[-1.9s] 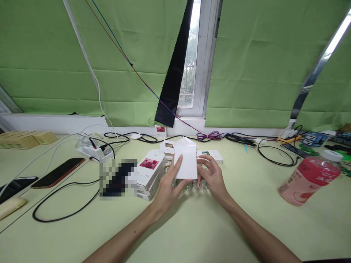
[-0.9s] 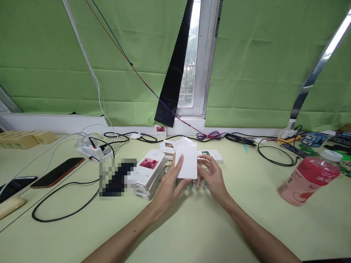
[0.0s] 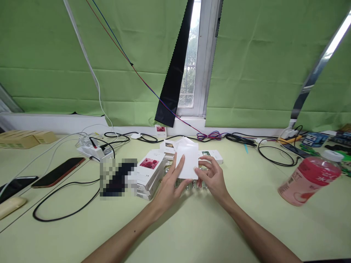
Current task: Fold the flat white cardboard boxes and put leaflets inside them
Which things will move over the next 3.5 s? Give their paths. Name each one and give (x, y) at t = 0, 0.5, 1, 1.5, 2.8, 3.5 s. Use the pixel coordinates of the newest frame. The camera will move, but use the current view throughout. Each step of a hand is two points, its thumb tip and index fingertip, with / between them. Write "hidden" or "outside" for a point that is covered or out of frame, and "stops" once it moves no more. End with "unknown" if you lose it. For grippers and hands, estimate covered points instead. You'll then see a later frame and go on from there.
white leaflet card: (187, 163) (187, 162) (186, 161) (187, 161) (187, 160) (193, 155)
left hand: (189, 178)/(184, 155) (188, 177)/(176, 152) (186, 176)/(173, 151) (187, 176)/(175, 152) (186, 176)/(176, 151) (179, 174)/(181, 165)
right hand: (195, 168)/(200, 160) (195, 168)/(200, 160) (193, 168)/(194, 164) (193, 170)/(192, 168) (194, 169)/(193, 169) (197, 165)/(198, 164)

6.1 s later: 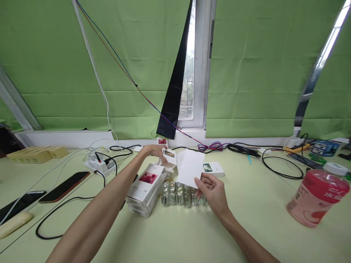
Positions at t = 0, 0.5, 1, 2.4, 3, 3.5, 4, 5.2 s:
white leaflet card: (191, 168) (199, 163) (212, 158) (203, 162) (207, 159) (213, 157) (212, 158) (199, 162)
white box with yellow flower picture: (169, 156) (177, 143) (179, 150) (196, 217) (197, 222) (198, 223) (198, 224) (197, 217)
left hand: (168, 163)/(168, 150) (178, 156)/(174, 134) (182, 171)/(168, 133) (191, 243)/(185, 192) (190, 251)/(187, 191) (190, 255)/(189, 193) (189, 261)/(190, 193) (189, 243)/(189, 190)
right hand: (195, 179)/(196, 178) (201, 173)/(203, 173) (210, 169)/(212, 169) (202, 174)/(205, 173) (206, 171)/(209, 169) (211, 167)/(214, 167) (211, 167)/(214, 167) (202, 173)/(204, 172)

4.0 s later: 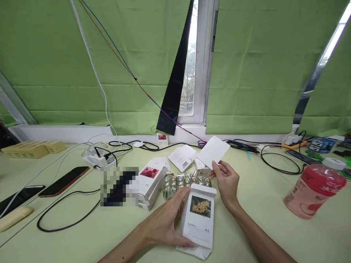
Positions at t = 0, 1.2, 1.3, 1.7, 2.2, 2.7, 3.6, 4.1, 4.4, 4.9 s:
white leaflet card: (213, 153) (201, 157) (201, 157) (205, 155) (213, 154) stops
white box with yellow flower picture: (200, 216) (199, 210) (199, 209) (200, 206) (203, 204) (203, 201) (202, 201) (202, 200) stops
left hand: (191, 251)/(191, 187) (190, 234)/(191, 184) (190, 234)/(190, 183) (192, 231)/(189, 183) (194, 228)/(197, 198) (183, 211)/(193, 192) (185, 219)/(193, 194) (183, 223)/(193, 206) (182, 213)/(191, 201) (184, 209)/(191, 202)
right hand: (212, 162)/(215, 162) (203, 167)/(205, 167) (203, 167)/(204, 168) (208, 165)/(208, 169) (214, 162)/(215, 166) stops

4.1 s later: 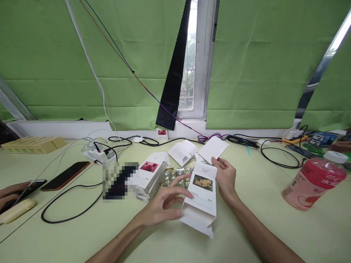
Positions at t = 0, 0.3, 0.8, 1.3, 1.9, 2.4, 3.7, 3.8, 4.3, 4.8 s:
white leaflet card: (213, 150) (213, 150) (213, 149) (215, 148) (208, 153) (207, 156) stops
white box with yellow flower picture: (201, 193) (200, 191) (200, 191) (196, 187) (186, 172) (188, 173) (183, 169) stops
left hand: (182, 215)/(192, 199) (181, 205)/(190, 194) (183, 202)/(190, 195) (176, 198)/(185, 190) (174, 187)/(179, 177) (175, 187)/(181, 177) (172, 180)/(177, 172) (171, 179)/(176, 171) stops
right hand: (212, 157)/(213, 159) (211, 157)/(213, 159) (211, 157)/(213, 159) (213, 155)/(215, 157) (210, 156)/(214, 155) (212, 156)/(214, 154) (200, 176)/(192, 163) (198, 177)/(190, 164) (191, 184)/(185, 170) (191, 183)/(186, 168)

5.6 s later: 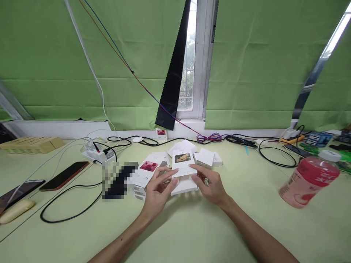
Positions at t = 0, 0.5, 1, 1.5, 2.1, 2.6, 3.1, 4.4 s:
white box with yellow flower picture: (183, 168) (183, 167) (183, 167) (182, 166) (183, 163) (183, 161) (182, 159) (182, 157)
left hand: (177, 181)/(177, 171) (177, 179)/(178, 170) (176, 179)/(176, 171) (176, 179)/(177, 169) (181, 185)/(178, 165) stops

